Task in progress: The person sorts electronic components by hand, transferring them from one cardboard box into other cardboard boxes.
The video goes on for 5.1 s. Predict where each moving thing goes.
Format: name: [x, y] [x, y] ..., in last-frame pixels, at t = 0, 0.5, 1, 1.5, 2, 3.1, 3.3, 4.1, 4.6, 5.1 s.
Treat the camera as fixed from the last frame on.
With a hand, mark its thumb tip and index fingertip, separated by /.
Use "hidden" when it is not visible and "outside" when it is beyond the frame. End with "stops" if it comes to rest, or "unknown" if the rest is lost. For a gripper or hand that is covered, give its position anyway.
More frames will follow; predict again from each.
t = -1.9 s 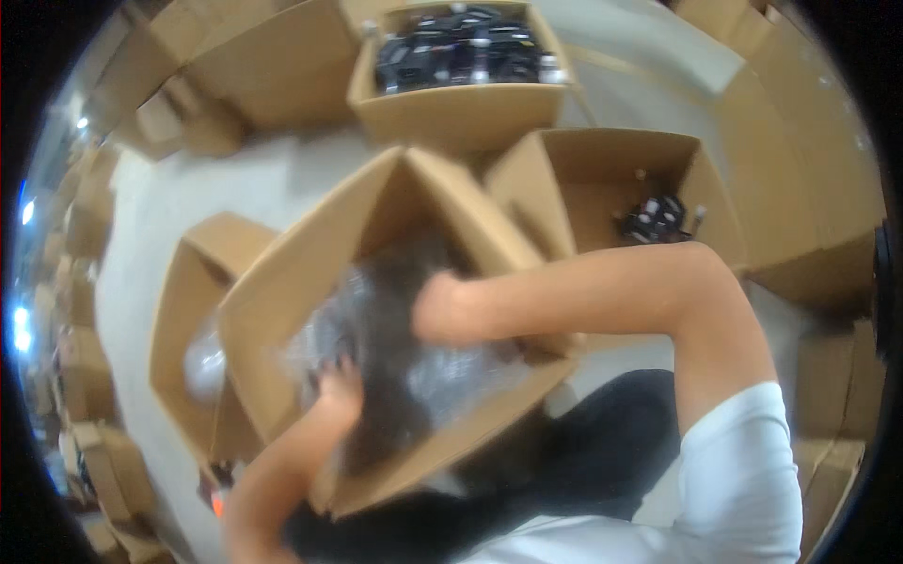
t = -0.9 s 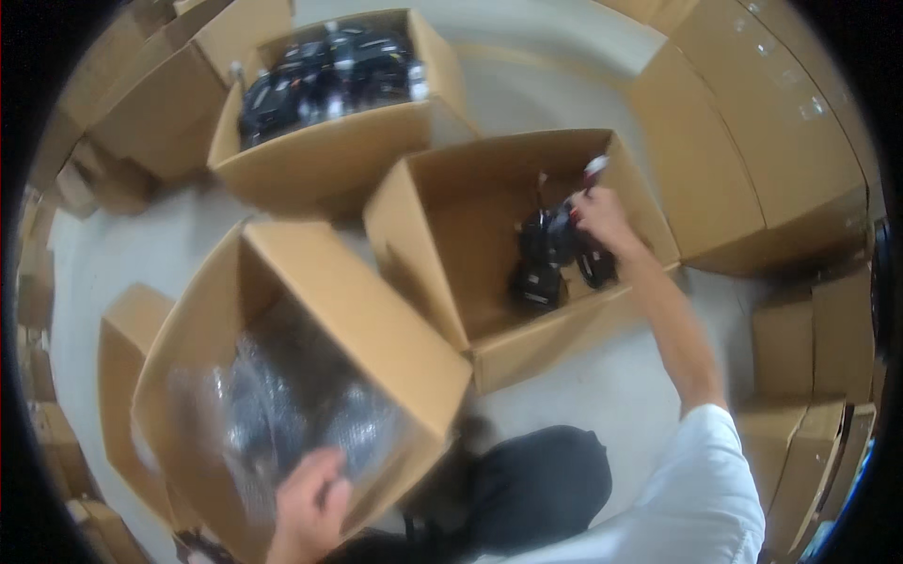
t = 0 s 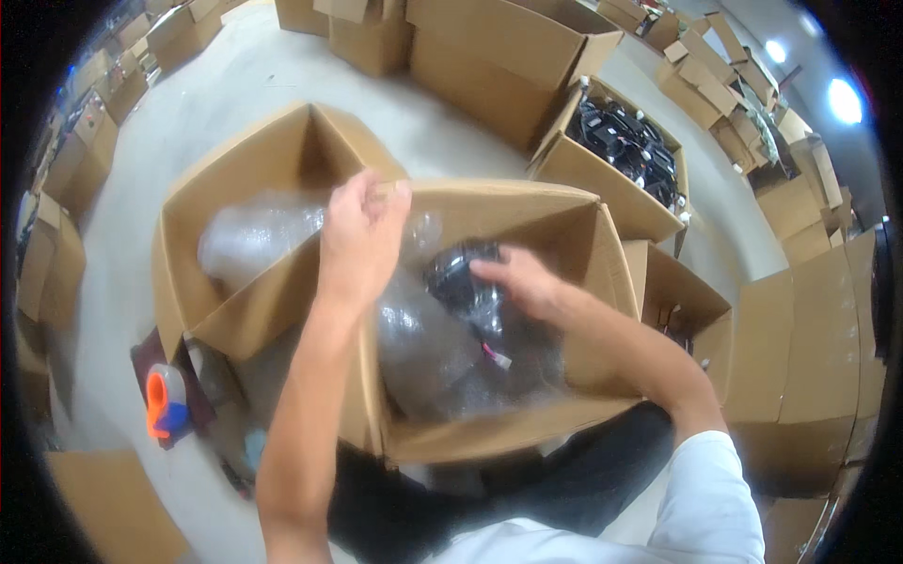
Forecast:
black plastic-wrapped electronic component with wire: [460, 276] [419, 298] [421, 331] [435, 316] [414, 287] [417, 279] stops
black plastic-wrapped electronic component with wire: hidden hidden hidden hidden hidden [643, 342] [642, 346] [618, 318] [671, 304] [516, 269]
left hand: [407, 191]/[376, 178] [394, 196]/[375, 183] [428, 204]/[403, 185] [439, 202]/[418, 185] [462, 226]/[439, 204] [432, 323]/[435, 291] [442, 321]/[445, 288] [473, 301]/[478, 268] [558, 285]/[554, 230] [512, 270]/[503, 257]
right hand: [470, 266]/[467, 259] [420, 301]/[437, 302] [426, 343]/[434, 336] [425, 297]/[440, 305] [421, 265]/[433, 276] [638, 339]/[663, 331] [646, 340]/[663, 335] [619, 324]/[627, 294] [686, 300]/[687, 269] [700, 260]/[685, 224]

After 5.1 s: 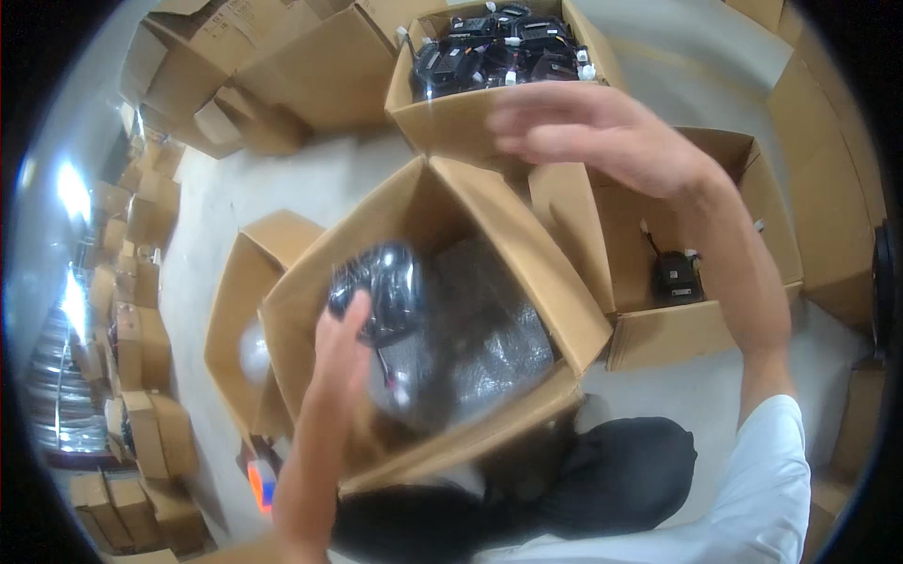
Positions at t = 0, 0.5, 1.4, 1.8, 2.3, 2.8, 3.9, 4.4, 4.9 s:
black plastic-wrapped electronic component with wire: [378, 293] [403, 291] [404, 293] [405, 280] [420, 287] [412, 293] stops
black plastic-wrapped electronic component with wire: [676, 278] [676, 278] [433, 237] [439, 247] [462, 270] [457, 256] stops
black plastic-wrapped electronic component with wire: [719, 221] [719, 221] hidden hidden hidden [717, 231] [340, 379] [437, 412] [421, 413]
left hand: [367, 300]/[372, 284] [391, 287]/[383, 294] [406, 360]/[396, 334] [442, 294]/[430, 262] [470, 307]/[460, 274] [380, 372]/[378, 333] [341, 382]/[350, 351] [345, 388]/[327, 355] [354, 374]/[339, 343]
right hand: [542, 144]/[509, 106] [665, 240]/[668, 224] [478, 231]/[467, 191] [439, 240]/[428, 227] [465, 285]/[459, 273] [710, 259]/[723, 253] [359, 395]/[363, 332] [436, 416]/[448, 404] [425, 409]/[452, 383]

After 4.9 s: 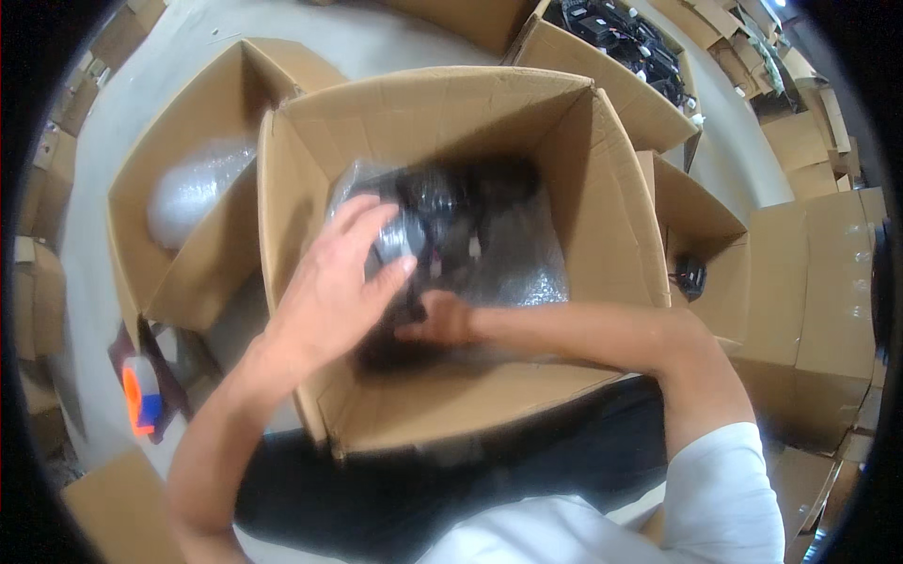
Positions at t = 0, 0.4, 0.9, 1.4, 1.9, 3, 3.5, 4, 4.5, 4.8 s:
black plastic-wrapped electronic component with wire: [392, 338] [404, 330] [393, 347] [385, 360] [396, 326] stops
black plastic-wrapped electronic component with wire: [689, 275] [689, 275] hidden hidden hidden [739, 149] [475, 234] [491, 321] [521, 300] [525, 297]
left hand: [399, 262]/[386, 210] [390, 256]/[379, 207] [399, 247]/[386, 198] [399, 251]/[389, 205] [247, 214]/[228, 159] [582, 151]/[579, 167] [484, 255]/[468, 190] [507, 326]/[509, 285] [516, 326]/[535, 288] [515, 331]/[532, 284]
right hand: [398, 335]/[425, 312] [417, 314]/[423, 279] [392, 342]/[379, 334] [418, 344]/[398, 315] [660, 146]/[662, 122] [766, 215]/[748, 203] [587, 277]/[583, 259] [588, 275]/[597, 250] [602, 262]/[608, 233] [605, 257]/[610, 233]

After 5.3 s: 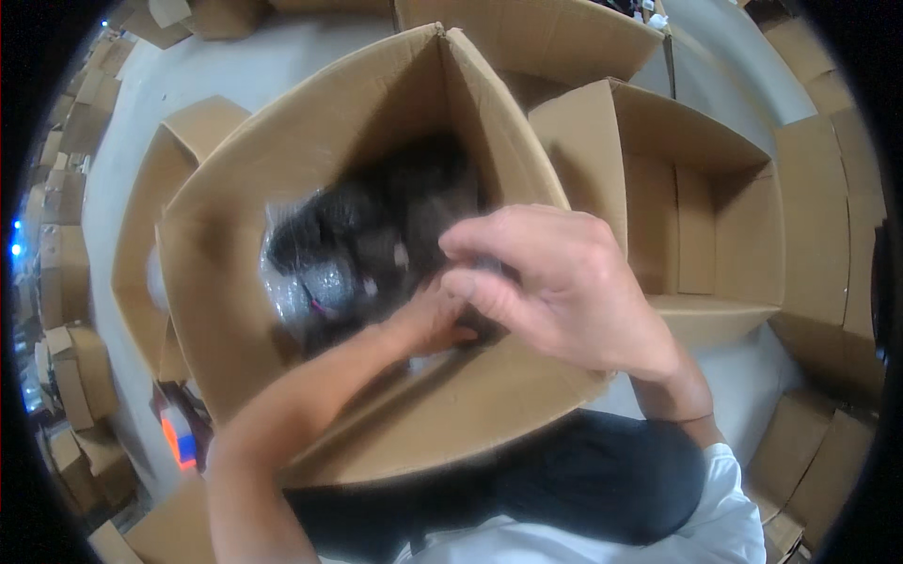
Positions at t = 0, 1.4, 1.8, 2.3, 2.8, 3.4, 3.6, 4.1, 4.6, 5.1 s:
large cardboard box lined with bubble wrap: [384, 265] [395, 251] [337, 269] [489, 226] [466, 255] [369, 269] stops
open cardboard box: [674, 211] [736, 206] [763, 228] stops
red and black utility knife: hidden hidden [202, 505] [286, 464] [309, 481] [284, 393] [406, 370] [369, 412] [362, 338] [356, 386]
left hand: [472, 335]/[485, 281] [248, 330]/[246, 317] [241, 375]/[251, 360] [299, 476]/[299, 481] [325, 491]/[323, 492] [293, 515]/[249, 460] unknown
right hand: [460, 283]/[466, 249] [727, 243]/[726, 208] [550, 140]/[540, 81] [630, 173]/[631, 151] [595, 195]/[615, 162] [342, 394]/[364, 338] [425, 365]/[459, 305] [409, 405]/[430, 365] [402, 349]/[433, 296] [399, 370]/[427, 325]

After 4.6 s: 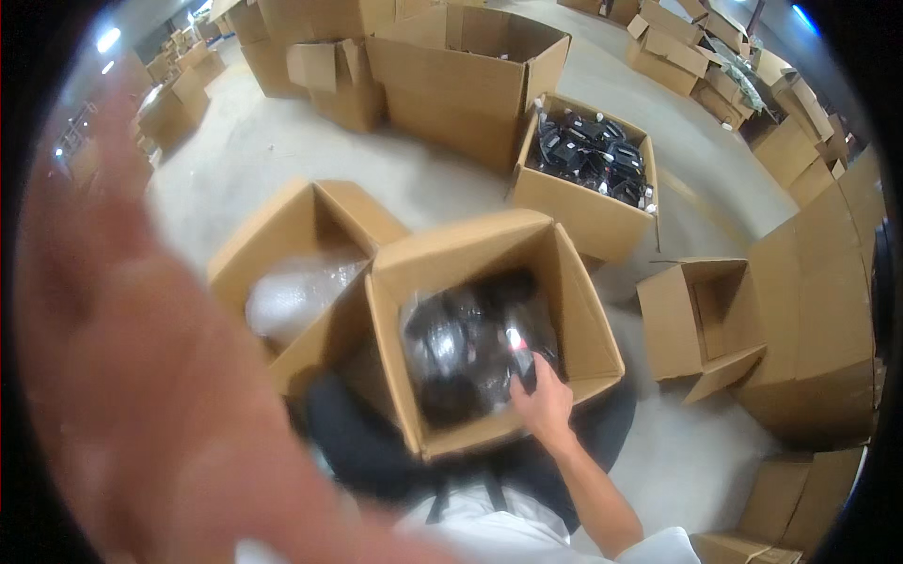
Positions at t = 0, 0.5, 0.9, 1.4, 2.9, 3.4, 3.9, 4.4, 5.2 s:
large cardboard box lined with bubble wrap: [490, 334] [488, 341] [494, 352] [493, 348] [498, 332] [494, 335] stops
red and black utility knife: [522, 358] [521, 376] [517, 382] [511, 377] [432, 321] [426, 324] [425, 323] [434, 379] [451, 418]
left hand: [330, 262]/[233, 140] [385, 258]/[384, 259] [400, 327]/[414, 312] [406, 331]/[412, 309] [394, 313]/[388, 304] stops
right hand: [515, 379]/[534, 354] [513, 389]/[532, 366] [517, 398]/[534, 374] [511, 397]/[530, 373] [423, 320]/[424, 334] [421, 328]/[423, 336] [419, 331]/[420, 334] [430, 396]/[432, 397] [466, 432]/[467, 428]

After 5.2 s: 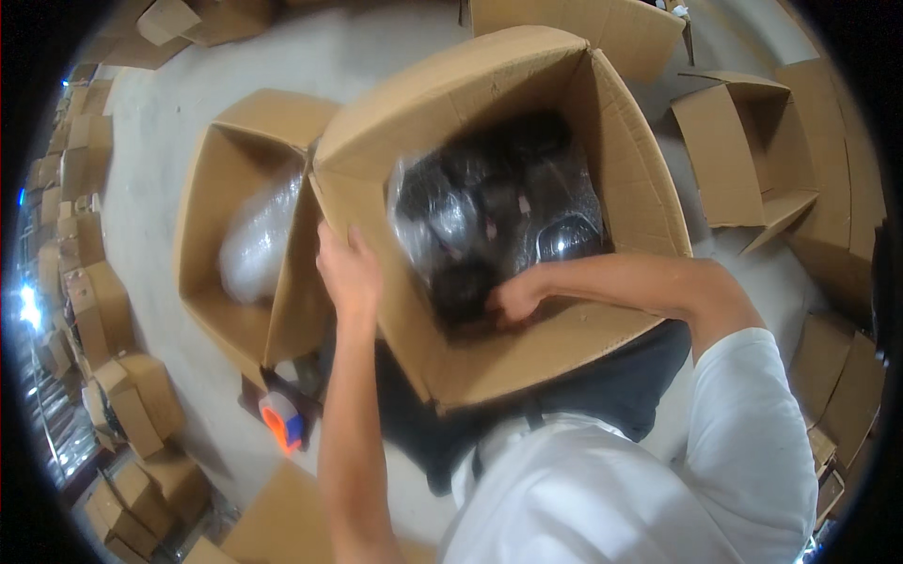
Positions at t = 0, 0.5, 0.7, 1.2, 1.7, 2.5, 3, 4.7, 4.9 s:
large cardboard box lined with bubble wrap: [497, 219] [498, 220] [498, 221] [492, 222] [487, 224] [489, 231] [502, 225] [513, 204] [526, 202]
red and black utility knife: [477, 321] [472, 318] [480, 323] [495, 312] [585, 274] [618, 250] [526, 201] [567, 156] [585, 142]
left hand: [353, 229]/[343, 222] [352, 230]/[342, 223] [353, 228]/[344, 222] [353, 230]/[343, 223] [351, 230]/[341, 221] [357, 225]/[345, 218] [555, 208]/[568, 218] [567, 170]/[567, 177] [573, 129]/[575, 133]
right hand: [500, 330]/[500, 320] [491, 322]/[494, 318] [497, 324]/[499, 318] [517, 310]/[522, 301] [607, 266]/[603, 261] [642, 230]/[637, 223] [579, 254]/[570, 215] [638, 174]/[649, 141] [640, 172]/[651, 139]

